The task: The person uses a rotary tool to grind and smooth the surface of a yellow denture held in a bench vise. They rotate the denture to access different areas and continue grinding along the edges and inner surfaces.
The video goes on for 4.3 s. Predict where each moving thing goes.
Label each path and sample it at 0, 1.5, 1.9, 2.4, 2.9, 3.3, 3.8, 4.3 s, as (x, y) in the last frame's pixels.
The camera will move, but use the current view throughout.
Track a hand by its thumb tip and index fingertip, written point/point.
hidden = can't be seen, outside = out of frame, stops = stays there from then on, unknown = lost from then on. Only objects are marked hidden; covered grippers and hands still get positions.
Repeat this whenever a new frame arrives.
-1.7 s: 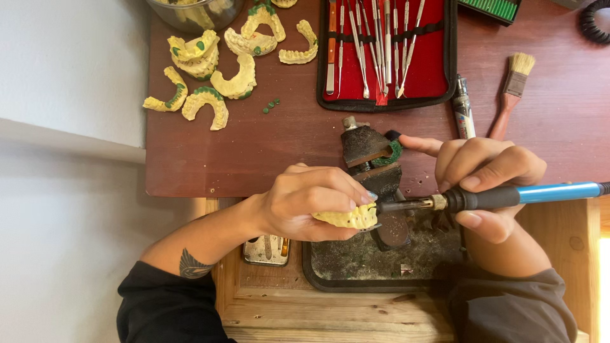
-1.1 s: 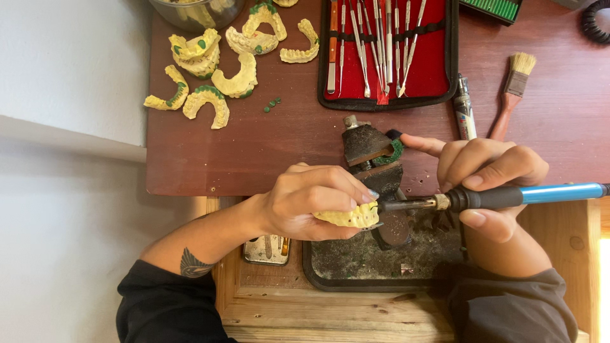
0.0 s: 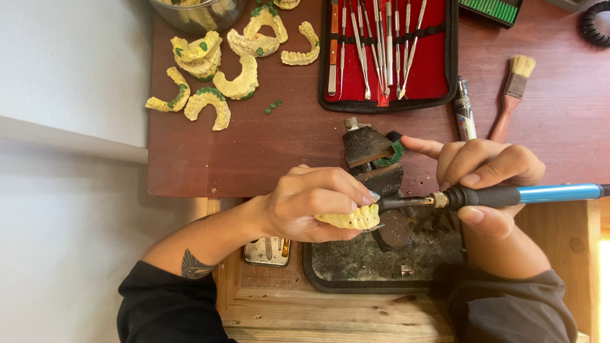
blue-handled pen-shaped tool: (496, 196) (497, 196) (497, 196) (498, 195) (495, 189) (495, 186) (499, 184) (529, 154)
left hand: (358, 236)/(354, 209) (357, 234)/(353, 207) (357, 234)/(353, 209) (357, 234)/(353, 209) (356, 234)/(353, 209) (357, 235)/(353, 208) (357, 234)/(353, 208) (354, 224)/(353, 192)
right hand: (469, 211)/(476, 185) (469, 211)/(477, 185) (469, 209)/(475, 185) (470, 209)/(475, 184) (470, 201)/(473, 180) (469, 197)/(473, 176) (473, 194)/(475, 174) (498, 153)/(515, 138)

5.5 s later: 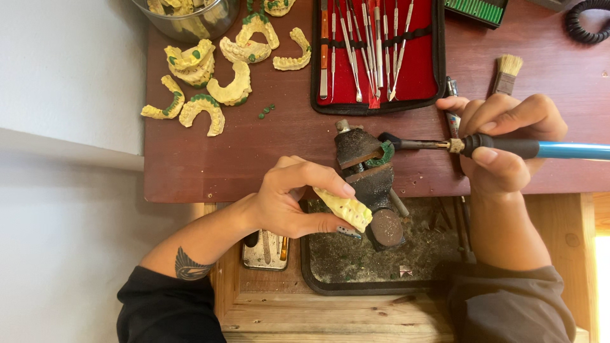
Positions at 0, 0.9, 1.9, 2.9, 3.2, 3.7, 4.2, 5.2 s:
yellow dental cast: (346, 208) (343, 206) (346, 212) (346, 212) (346, 212) (346, 212) (347, 210) (343, 195)
blue-handled pen-shaped tool: (513, 148) (520, 152) (488, 189) (490, 187) (489, 188) (490, 187) (505, 177) (513, 139)
left hand: (346, 228)/(346, 190) (341, 226)/(343, 189) (345, 229)/(345, 200) (346, 229)/(344, 199) (347, 229)/(345, 200) (346, 229)/(344, 199) (344, 225)/(344, 195) (343, 217)/(341, 173)
right hand: (479, 146)/(496, 133) (493, 158)/(501, 145) (465, 203)/(464, 181) (467, 202)/(468, 179) (465, 203)/(467, 180) (465, 202)/(468, 179) (481, 192)/(480, 171) (481, 140)/(495, 126)

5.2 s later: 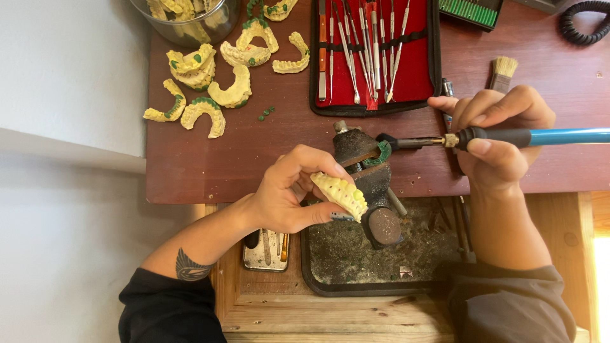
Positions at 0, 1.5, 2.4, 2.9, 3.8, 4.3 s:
blue-handled pen-shaped tool: (506, 138) (506, 165) (483, 192) stops
left hand: (341, 216)/(338, 173) (339, 223)/(343, 185) (343, 222)/(340, 182) stops
right hand: (475, 139)/(488, 126) (484, 182)/(480, 162) (453, 209)/(459, 184) stops

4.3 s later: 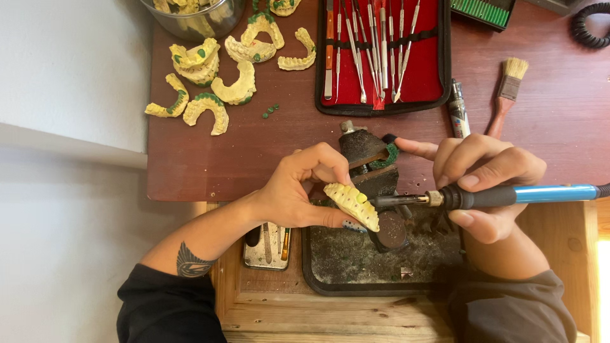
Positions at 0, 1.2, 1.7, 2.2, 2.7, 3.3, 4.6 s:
yellow dental cast: (353, 205) (345, 213) (339, 213) stops
blue-handled pen-shaped tool: (493, 196) (520, 144) (519, 145) (518, 147) (519, 161) (491, 202) (490, 201)
left hand: (349, 223)/(344, 182) (335, 243)/(349, 186) (309, 247)/(362, 186) (311, 245)/(360, 187) (310, 232)/(363, 186) stops
right hand: (459, 212)/(470, 187) (484, 146)/(497, 131) (483, 147)/(497, 131) (482, 148)/(495, 133) (490, 173)/(499, 151) (461, 221)/(465, 193) (459, 220)/(463, 192)

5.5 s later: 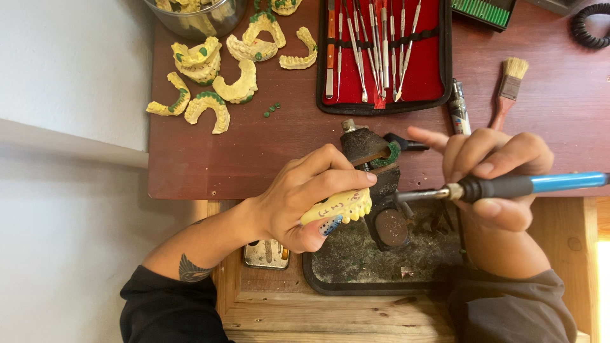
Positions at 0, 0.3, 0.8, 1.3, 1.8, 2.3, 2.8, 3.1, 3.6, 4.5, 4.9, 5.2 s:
blue-handled pen-shaped tool: (509, 187) (533, 151) (518, 147) (519, 147) (517, 148) (498, 191) stops
right hand: (481, 203)/(486, 177) (504, 155)/(514, 136) (484, 148)/(497, 131) (486, 147)/(499, 131) (483, 146)/(496, 132) (471, 208)/(475, 180) (467, 211)/(470, 183) (465, 212)/(470, 184) (464, 209)/(469, 183) (465, 206)/(468, 181) (465, 207)/(468, 183) (469, 210)/(474, 183)

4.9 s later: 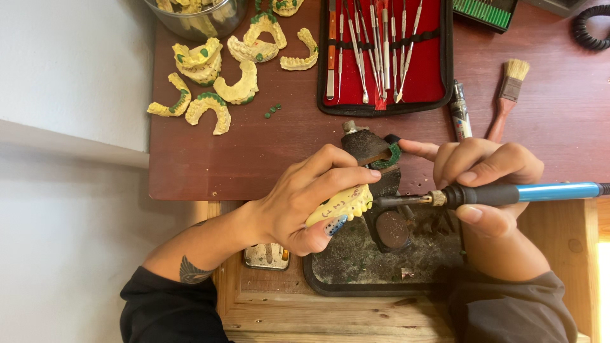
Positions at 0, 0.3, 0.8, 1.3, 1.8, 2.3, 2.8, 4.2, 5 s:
left hand: (326, 232)/(372, 176) (328, 238)/(369, 174) (343, 233)/(367, 174) (344, 230)/(367, 176) stops

